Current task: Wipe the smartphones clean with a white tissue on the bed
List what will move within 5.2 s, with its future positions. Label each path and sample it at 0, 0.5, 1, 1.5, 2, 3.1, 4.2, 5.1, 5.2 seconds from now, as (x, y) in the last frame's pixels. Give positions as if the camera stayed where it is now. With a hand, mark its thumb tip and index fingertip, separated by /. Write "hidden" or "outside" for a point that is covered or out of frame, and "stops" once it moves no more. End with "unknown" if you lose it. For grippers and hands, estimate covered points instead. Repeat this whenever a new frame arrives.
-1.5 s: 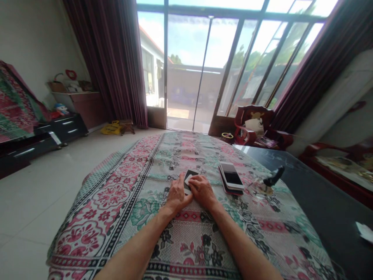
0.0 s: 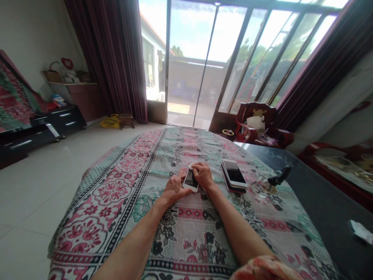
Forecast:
white tissue: (191, 166) (187, 176) (187, 182) (192, 166) (192, 184) (199, 181) (199, 173) (199, 168) (200, 168)
right hand: (194, 168)/(190, 168) (190, 181)/(185, 179) (192, 186)/(186, 185) (194, 166)/(191, 166) (195, 189)/(189, 187) (201, 187)/(195, 183) (202, 176)/(196, 174) (202, 169)/(198, 168) (203, 169)/(199, 168)

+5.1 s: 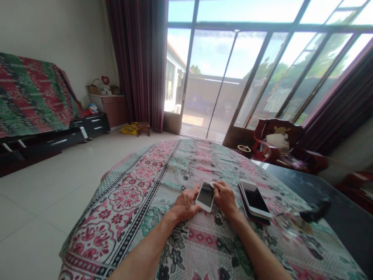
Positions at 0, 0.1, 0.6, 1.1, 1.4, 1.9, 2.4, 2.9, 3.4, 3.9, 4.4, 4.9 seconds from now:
white tissue: (212, 185) (213, 186) (216, 188) (216, 189) (214, 188) (220, 210) (222, 221) (216, 210) (204, 208) (194, 192) stops
left hand: (200, 207)/(201, 185) (199, 205)/(201, 185) (203, 207)/(200, 184) (193, 199)/(195, 184) (192, 195)/(195, 185) (191, 194)/(195, 185) (191, 194)/(195, 185) (189, 189)/(193, 182) (205, 199)/(205, 188) (188, 193)/(196, 186) (195, 191)/(198, 189) (192, 192)/(196, 191)
right hand: (216, 187)/(211, 185) (217, 188)/(212, 186) (220, 190)/(215, 189) (220, 191)/(216, 191) (219, 191)/(214, 190) (216, 185)/(211, 184) (216, 193)/(210, 193) (223, 193)/(223, 192) (212, 194)/(209, 193) (215, 199)/(211, 183) (212, 200)/(213, 186) (211, 201)/(214, 185)

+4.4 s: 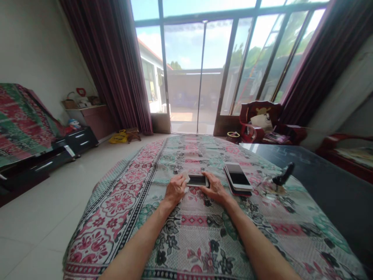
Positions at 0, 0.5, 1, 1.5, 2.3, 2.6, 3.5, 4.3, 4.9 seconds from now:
white tissue: (186, 181) (183, 182) (182, 179) (185, 174) (200, 174) (185, 176) (190, 174) (200, 174) (194, 176)
left hand: (185, 182)/(187, 180) (182, 184)/(186, 182) (184, 173)/(187, 176) (184, 172)/(186, 174) (199, 174)/(199, 177) (187, 173)/(186, 176) (191, 173)/(191, 176) (197, 176)/(198, 179) (194, 175)/(193, 178)

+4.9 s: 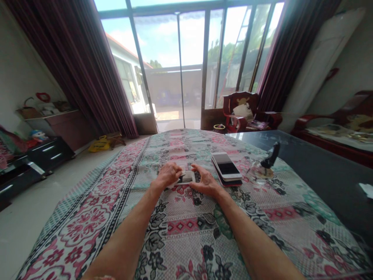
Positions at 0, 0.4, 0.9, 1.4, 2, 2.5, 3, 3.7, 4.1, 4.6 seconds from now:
white tissue: (181, 173) (178, 172) (167, 177) (182, 179) (169, 179) (189, 178) (168, 178) (177, 176) (170, 177) (180, 174)
left hand: (180, 172)/(180, 176) (178, 173)/(180, 175) (166, 179)/(168, 181) (180, 184)/(182, 183) (166, 184)/(170, 182) (188, 184)/(190, 185) (165, 184)/(168, 183) (175, 181)/(177, 183) (169, 181)/(171, 184) (179, 173)/(181, 176)

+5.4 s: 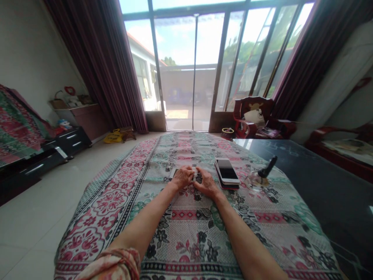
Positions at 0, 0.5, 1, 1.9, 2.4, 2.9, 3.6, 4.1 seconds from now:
white tissue: (194, 170) (174, 174) (194, 177) (193, 175) (175, 173) (191, 176) (195, 174) (177, 171)
left hand: (194, 175)/(195, 177) (172, 179)/(175, 180) (192, 182)/(194, 183) (192, 180)/(192, 183) (174, 177)/(177, 177) (189, 176)/(191, 178) (193, 178)/(194, 180) (177, 170)/(178, 173)

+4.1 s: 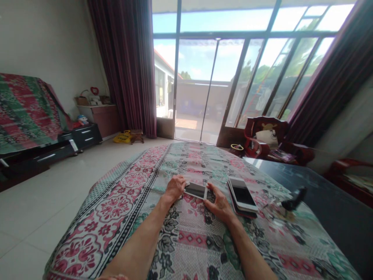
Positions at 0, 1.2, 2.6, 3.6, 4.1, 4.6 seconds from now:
white tissue: (186, 184) (207, 189) (185, 184) (188, 186) (193, 189) (201, 195)
left hand: (186, 183)/(187, 186) (205, 193)/(207, 196) (184, 184)/(185, 187) (190, 188)/(190, 193) (188, 192)/(190, 197) (198, 199)/(201, 204)

